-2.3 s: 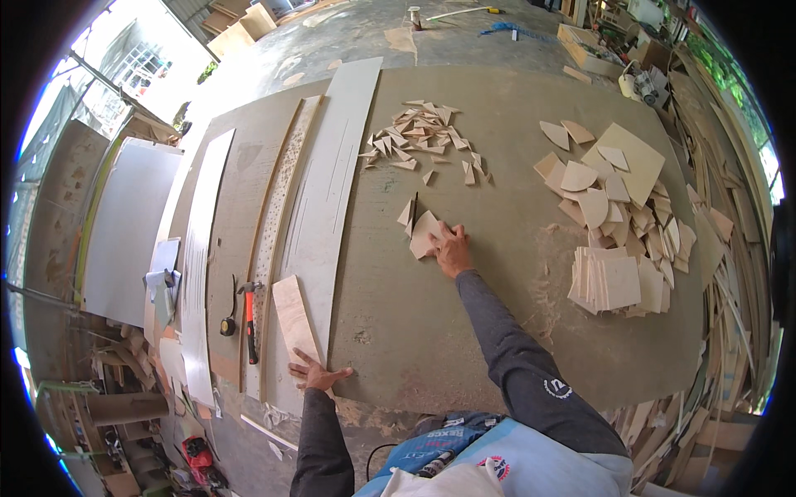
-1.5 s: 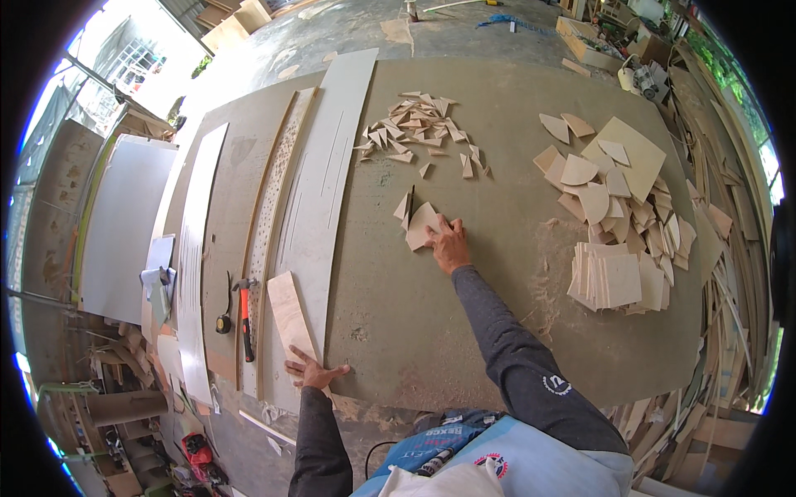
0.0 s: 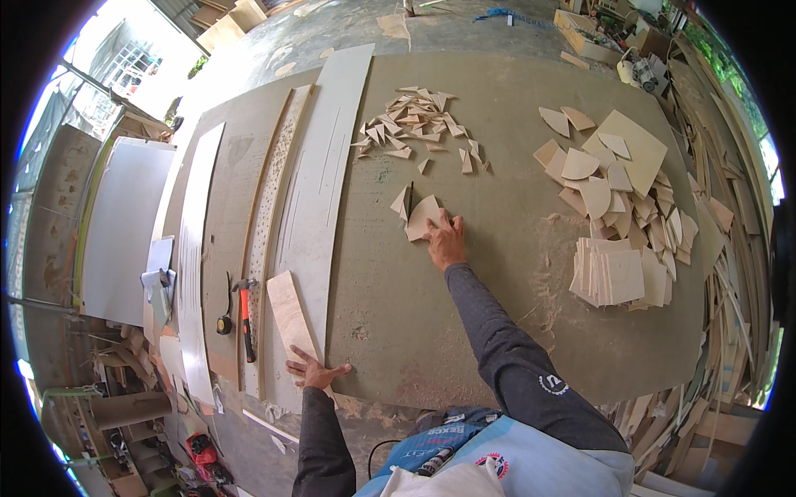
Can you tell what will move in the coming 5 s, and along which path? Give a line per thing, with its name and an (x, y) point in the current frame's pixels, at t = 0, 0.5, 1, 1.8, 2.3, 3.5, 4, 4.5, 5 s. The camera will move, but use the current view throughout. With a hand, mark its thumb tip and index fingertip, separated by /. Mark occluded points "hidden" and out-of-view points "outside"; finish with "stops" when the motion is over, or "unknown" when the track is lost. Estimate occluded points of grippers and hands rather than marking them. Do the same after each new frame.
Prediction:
quarter-circle plywood piece: (424, 217) (424, 216) (427, 211) (426, 213) (425, 217) (426, 214) (427, 213) (428, 212) (467, 209)
right hand: (428, 235)/(427, 221) (428, 235)/(428, 220) (430, 229)/(428, 216) (427, 232)/(429, 219) (425, 238)/(427, 224) (426, 235)/(428, 220) (426, 232)/(429, 219) (424, 230)/(430, 218) (465, 226)/(473, 215)

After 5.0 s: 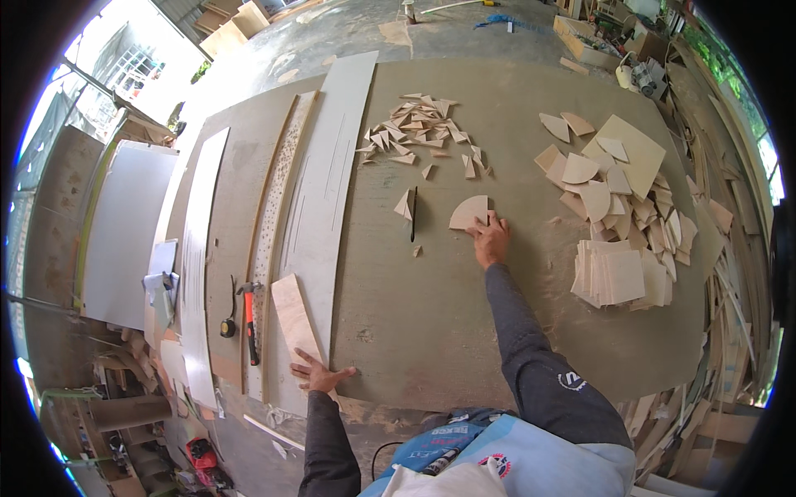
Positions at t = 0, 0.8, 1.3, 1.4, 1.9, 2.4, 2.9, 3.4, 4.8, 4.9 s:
quarter-circle plywood piece: (470, 214) (486, 224) hidden hidden hidden hidden hidden hidden hidden hidden
long rectangular plywood board: (296, 322) (296, 323) (331, 329) (349, 322) (431, 361) (447, 305) (369, 310) (363, 232) (390, 171) (367, 186)
triangular plywood offcut: (403, 206) (403, 206) (403, 206) (403, 206) (403, 206) (403, 206) (403, 206) (408, 175) hidden hidden
left hand: (354, 371)/(292, 351) (342, 359)/(295, 347) (354, 365)/(327, 347) (368, 361)/(343, 342) (406, 395)/(415, 366) (450, 346)/(437, 312) (377, 347)/(358, 324) (368, 262)/(354, 238) (388, 196)/(375, 183) (357, 218)/(347, 205)
right hand: (469, 230)/(476, 219) (479, 247)/(491, 216) (503, 314)/(512, 297) (499, 330)/(506, 316) (532, 331)/(533, 325) (516, 341)/(516, 337) (529, 345)/(529, 340) (533, 347)/(533, 343) (552, 357)/(552, 355) (559, 354)/(558, 354)

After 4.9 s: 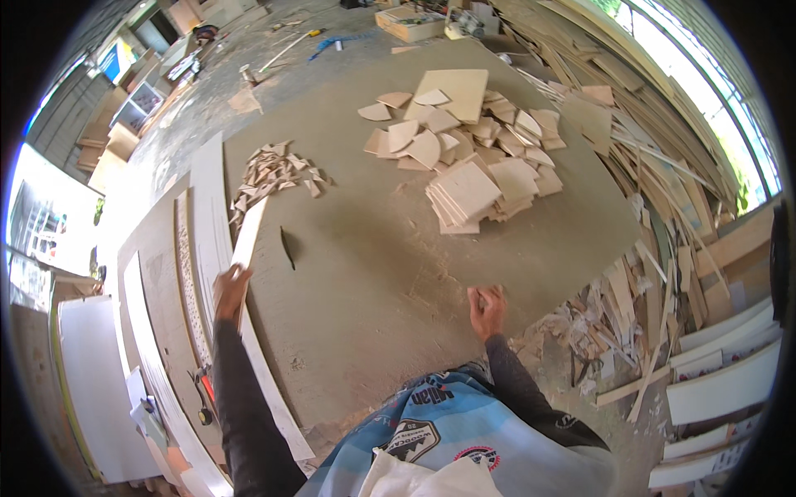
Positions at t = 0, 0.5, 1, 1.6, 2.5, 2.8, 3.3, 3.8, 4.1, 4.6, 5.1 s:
long rectangular plywood board: (245, 245) (243, 383) (256, 392) stops
square plywood piece: (471, 189) (471, 186) (422, 223) (368, 274) (322, 273) (318, 269) stops
left hand: (247, 272)/(238, 267) (270, 395)/(252, 401) (288, 397)/(268, 409) (290, 394)/(270, 407) (295, 399)/(273, 412) stops
right hand: (471, 292)/(474, 293) (467, 200)/(491, 173) (411, 243)/(441, 204) (354, 317)/(362, 306) (343, 288)/(333, 260) (338, 281)/(324, 255) stops

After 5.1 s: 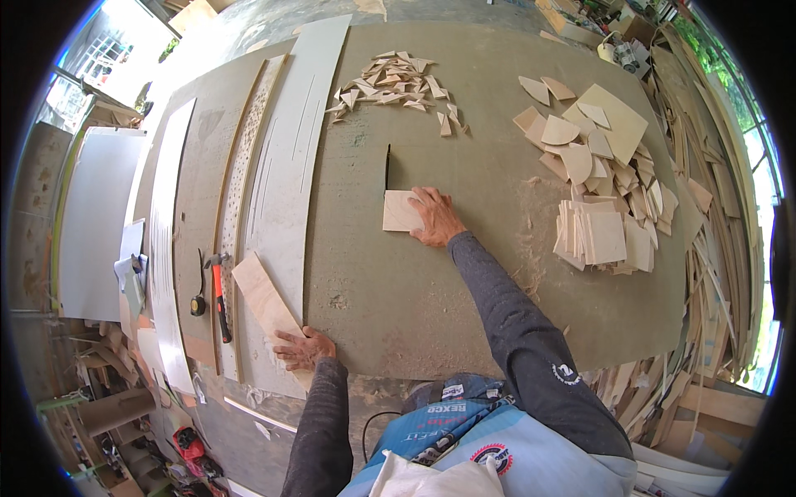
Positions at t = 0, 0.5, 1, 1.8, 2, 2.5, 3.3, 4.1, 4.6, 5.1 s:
square plywood piece: (405, 211) (404, 210) (403, 211) (402, 207) (399, 207) (399, 206) (398, 203) (398, 195) (398, 188) (399, 184)
right hand: (415, 233)/(413, 200) (414, 233)/(412, 199) (414, 233)/(412, 201) (410, 231)/(411, 198) (408, 230)/(411, 197) (405, 227)/(410, 196) (404, 226)/(410, 195) (403, 217)/(410, 187) (403, 211)/(410, 182) (402, 206)/(409, 177)

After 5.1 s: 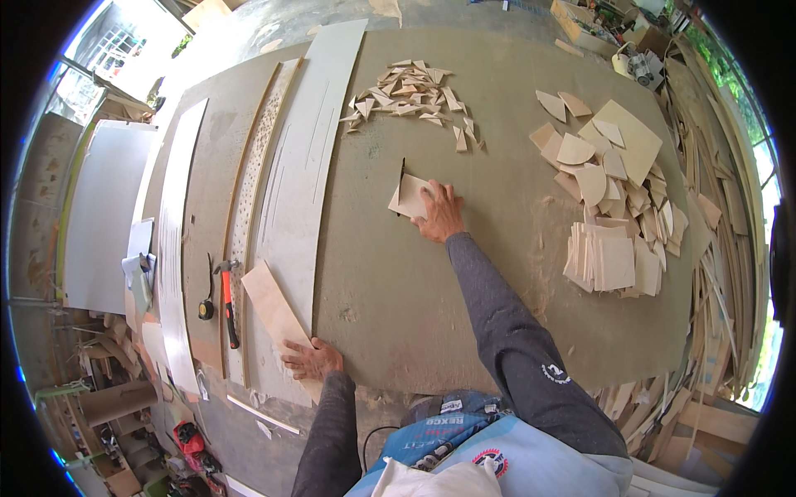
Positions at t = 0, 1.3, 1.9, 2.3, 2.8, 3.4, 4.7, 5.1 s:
square plywood piece: (413, 199) (417, 201) (418, 217) stops
right hand: (415, 220)/(423, 191) (426, 227)/(426, 194) (428, 243)/(425, 210) (427, 241)/(424, 210) (425, 240)/(423, 208) (426, 243)/(422, 211) (422, 239)/(423, 209) (421, 237)/(422, 208)

